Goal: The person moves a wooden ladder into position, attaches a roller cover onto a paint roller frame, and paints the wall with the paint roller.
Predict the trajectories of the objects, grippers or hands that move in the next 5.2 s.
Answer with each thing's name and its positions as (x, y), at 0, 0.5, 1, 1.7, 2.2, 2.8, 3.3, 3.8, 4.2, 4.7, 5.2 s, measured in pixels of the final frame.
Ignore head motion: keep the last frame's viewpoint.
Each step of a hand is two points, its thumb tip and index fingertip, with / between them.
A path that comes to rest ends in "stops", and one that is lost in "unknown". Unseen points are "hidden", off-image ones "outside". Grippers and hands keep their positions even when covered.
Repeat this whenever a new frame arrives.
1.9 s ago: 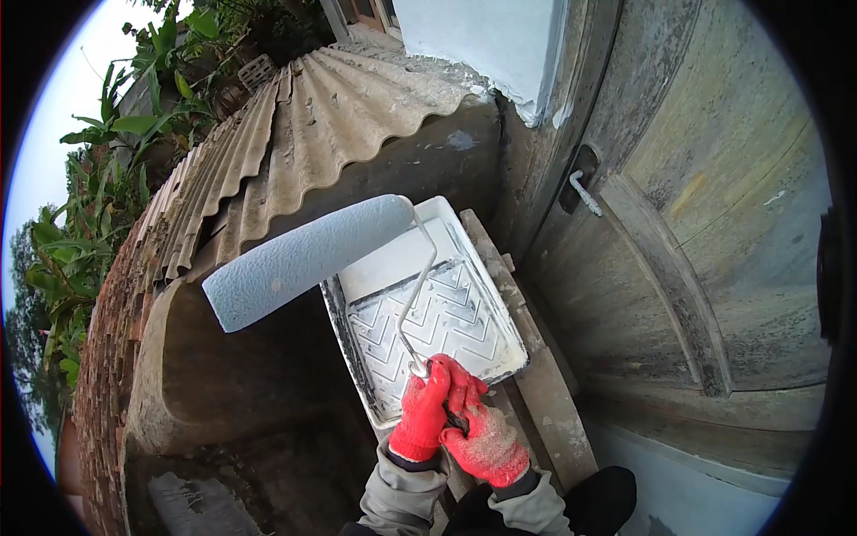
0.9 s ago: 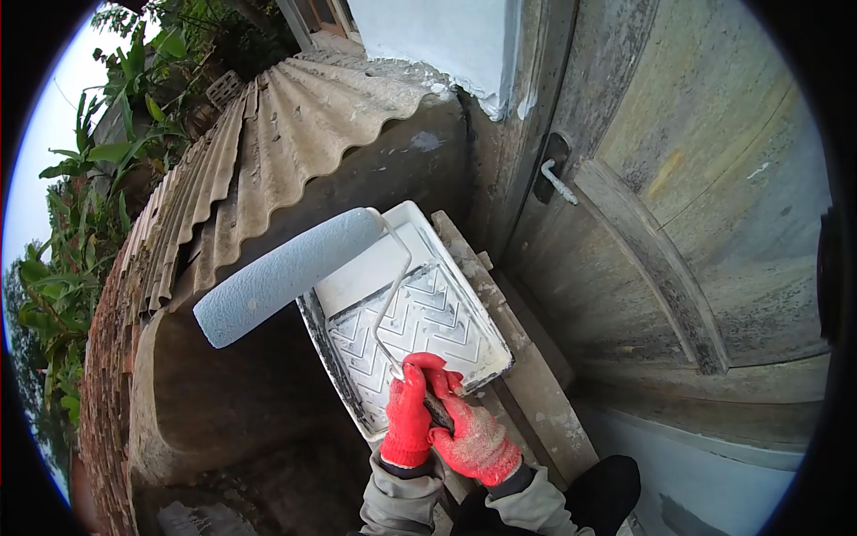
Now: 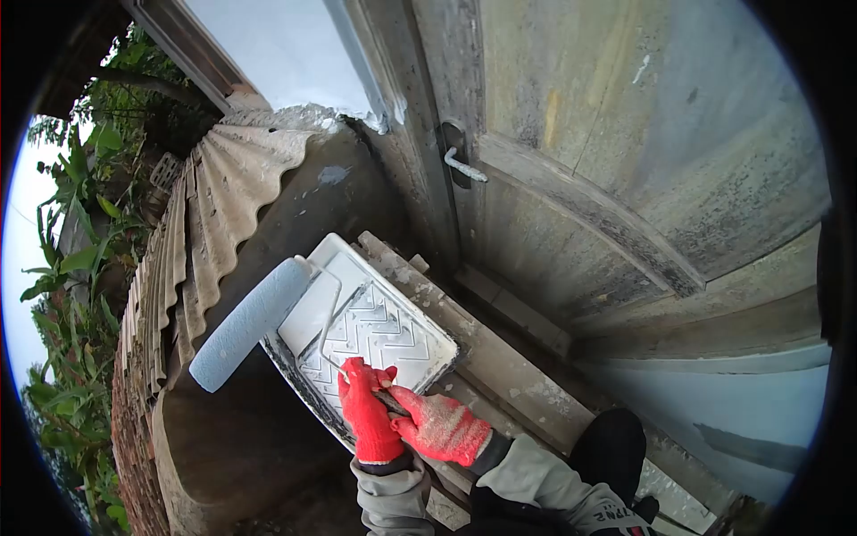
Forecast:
paint roller with light blue cover: (256, 320) (306, 306) (660, 364) (724, 454) (703, 440) (720, 437) hidden hidden hidden hidden hidden
left hand: (352, 366)/(362, 363) (406, 392)/(414, 387) (649, 441)/(652, 420) (751, 455)/(750, 440) unknown
right hand: (392, 424)/(386, 385) (412, 434)/(403, 397) (684, 476)/(681, 463) (712, 507)/(707, 509) (690, 474)/(688, 473) (695, 482)/(694, 481) unknown

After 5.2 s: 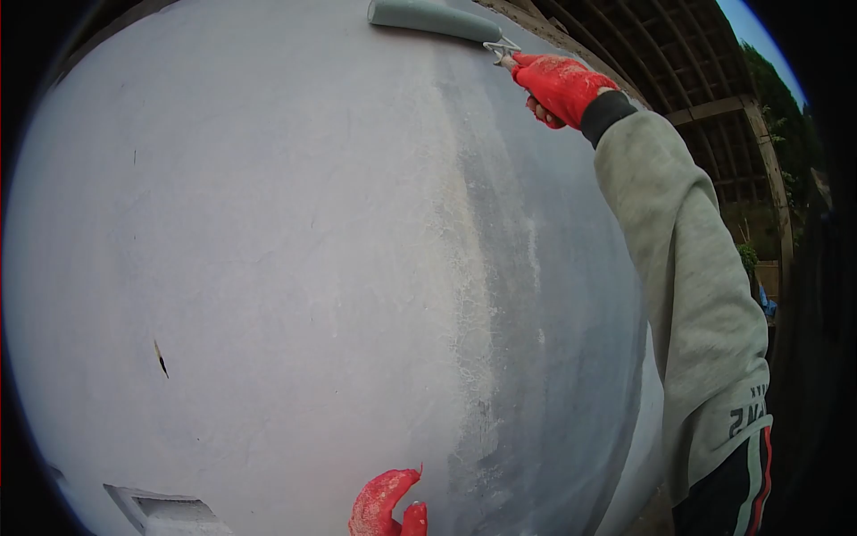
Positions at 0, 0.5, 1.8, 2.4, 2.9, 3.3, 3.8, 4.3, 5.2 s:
paint roller with light blue cover: (439, 19) outside (511, 388) (514, 414) (529, 290) (530, 259) (518, 163) (522, 276) (502, 183)
left hand: (417, 503)/(412, 476) (367, 466)/(357, 438) outside/(497, 521) (558, 500)/(547, 486) (558, 447)/(543, 427) (570, 482)/(558, 455) (572, 484)/(564, 461) (526, 492)/(518, 469) (453, 502)/(442, 471)
right hand: (509, 65)/(508, 75) (448, 24)/(458, 29) (541, 505)/(552, 476) (551, 520)/(560, 491) (578, 440)/(583, 402) (587, 409)/(591, 371) (583, 322)/(583, 283) (586, 422)/(588, 381) (583, 328)/(581, 291)

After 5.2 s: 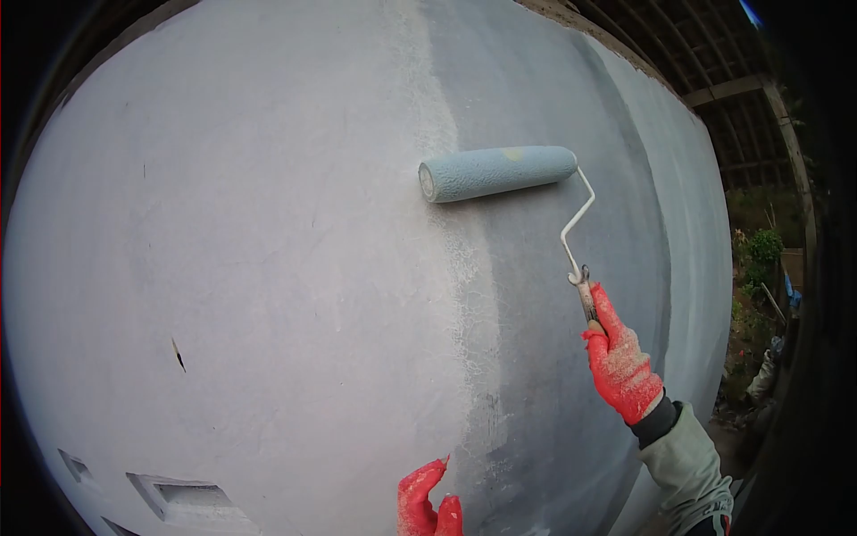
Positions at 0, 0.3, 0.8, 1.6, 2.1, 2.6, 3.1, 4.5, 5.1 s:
paint roller with light blue cover: (505, 170) (460, 51) (436, 7) outside outside outside outside (500, 283) (524, 341)
left hand: (447, 496)/(436, 465) (409, 479)/(388, 449) (361, 461)/(340, 434) (348, 440)/(331, 423) (348, 428)/(332, 407) (354, 420)/(339, 397) (358, 419)/(348, 393) (412, 528)/(417, 506) outside
right hand: (592, 322)/(591, 282) (553, 166)/(551, 145) (507, 66)/(505, 73) (470, 20)/(473, 32) (464, 6)/(465, 20) (486, 48)/(489, 59) outside (553, 444)/(558, 414) (553, 488)/(562, 465)

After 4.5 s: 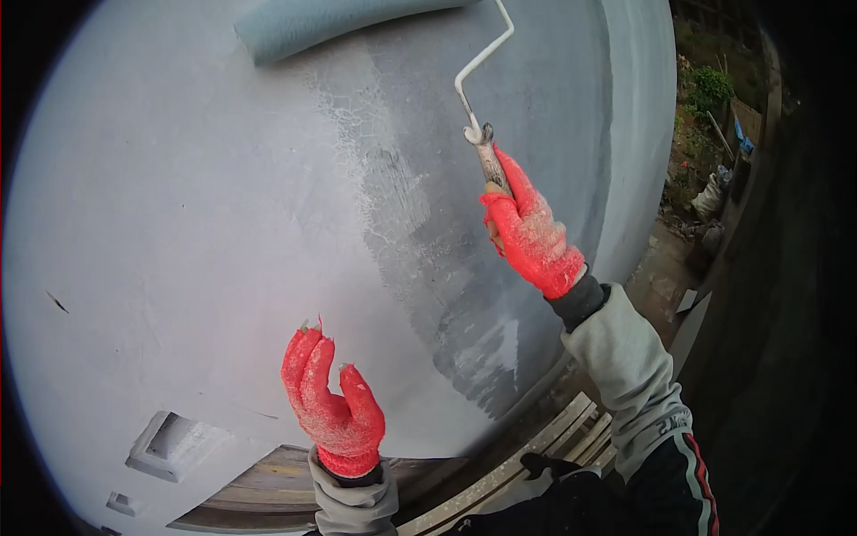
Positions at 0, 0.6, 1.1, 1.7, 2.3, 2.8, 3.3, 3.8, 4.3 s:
paint roller with light blue cover: (362, 11) (420, 81) (464, 250) (461, 221) (452, 207) (453, 246) (480, 312) (477, 324) (479, 307)
left hand: (337, 372)/(325, 340) (418, 414)/(416, 391) (423, 440)/(414, 423) (454, 440)/(450, 422) (521, 384)/(512, 365) (535, 350)/(523, 335) (540, 355)/(541, 354) (524, 361)/(527, 361) (520, 335)/(527, 347)
right hand: (491, 209)/(490, 169) (509, 274)/(513, 240) (512, 360)/(518, 334) (514, 341)/(523, 315) (520, 329)/(526, 299) (535, 348)/(534, 318) (548, 392)/(546, 364) (536, 405)/(536, 382) (540, 391)/(539, 377)

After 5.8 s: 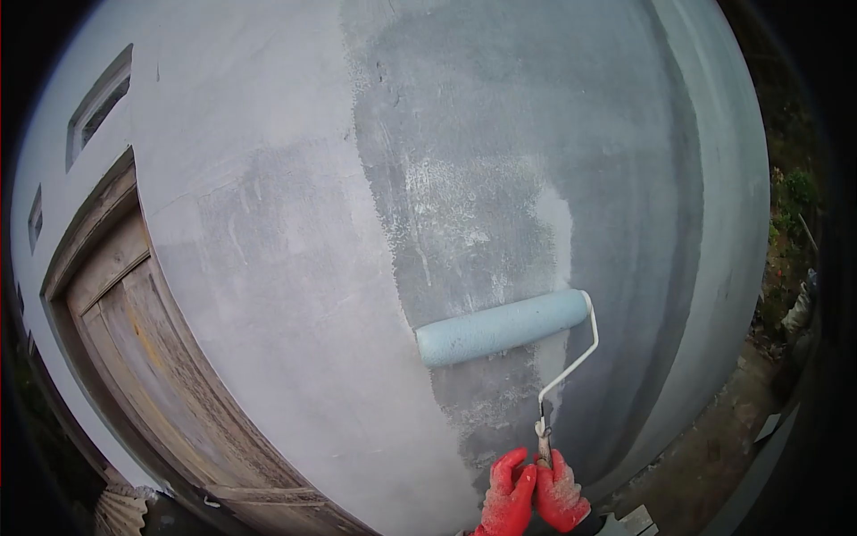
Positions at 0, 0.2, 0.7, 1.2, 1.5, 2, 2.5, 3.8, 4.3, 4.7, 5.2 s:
paint roller with light blue cover: (509, 324) (494, 177) (513, 348) (514, 270) (526, 347) (547, 347) (545, 178) (533, 427) (525, 435) (516, 329) (521, 426)
left hand: (524, 468)/(518, 454) (533, 464)/(528, 447) (529, 481)/(522, 463) (531, 488)/(521, 466) (535, 493)/(524, 471) (534, 495)/(525, 472) (547, 497)/(541, 473) (504, 515)/(507, 494) (506, 518)/(505, 494) (505, 519)/(504, 494) (494, 516)/(496, 495)
right hand: (539, 455)/(538, 456) (553, 368)/(545, 378) (541, 465)/(543, 463) (546, 418)/(544, 423) (540, 460)/(537, 463) (562, 450)/(558, 458) (578, 354)/(571, 364) (553, 511)/(557, 511) (544, 516)/(551, 514) (550, 469)/(556, 465) (541, 516)/(549, 513)

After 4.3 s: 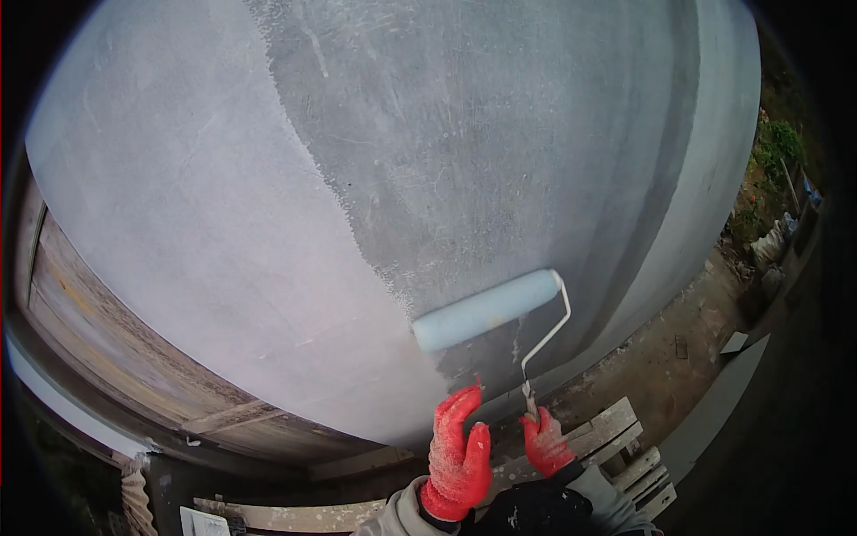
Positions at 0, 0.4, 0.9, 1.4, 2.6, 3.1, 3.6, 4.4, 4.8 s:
paint roller with light blue cover: (493, 307) (472, 164) (487, 295) (483, 312) (483, 311) (498, 348) (512, 278) (497, 306) (492, 344)
left hand: (480, 430)/(476, 396) (479, 432)/(474, 396) (463, 431)/(463, 399) (438, 417)/(438, 388) (453, 399)/(457, 376) (412, 422)/(424, 396) (394, 418)/(412, 400) (425, 411)/(433, 390) (430, 415)/(435, 389)
right hand: (525, 413)/(532, 409) (531, 355)/(537, 349) (521, 412)/(529, 407) (522, 414)/(530, 414) (532, 416)/(540, 416) (538, 431)/(540, 433) (550, 400)/(547, 410) (551, 419)/(557, 415) (535, 434)/(542, 431)

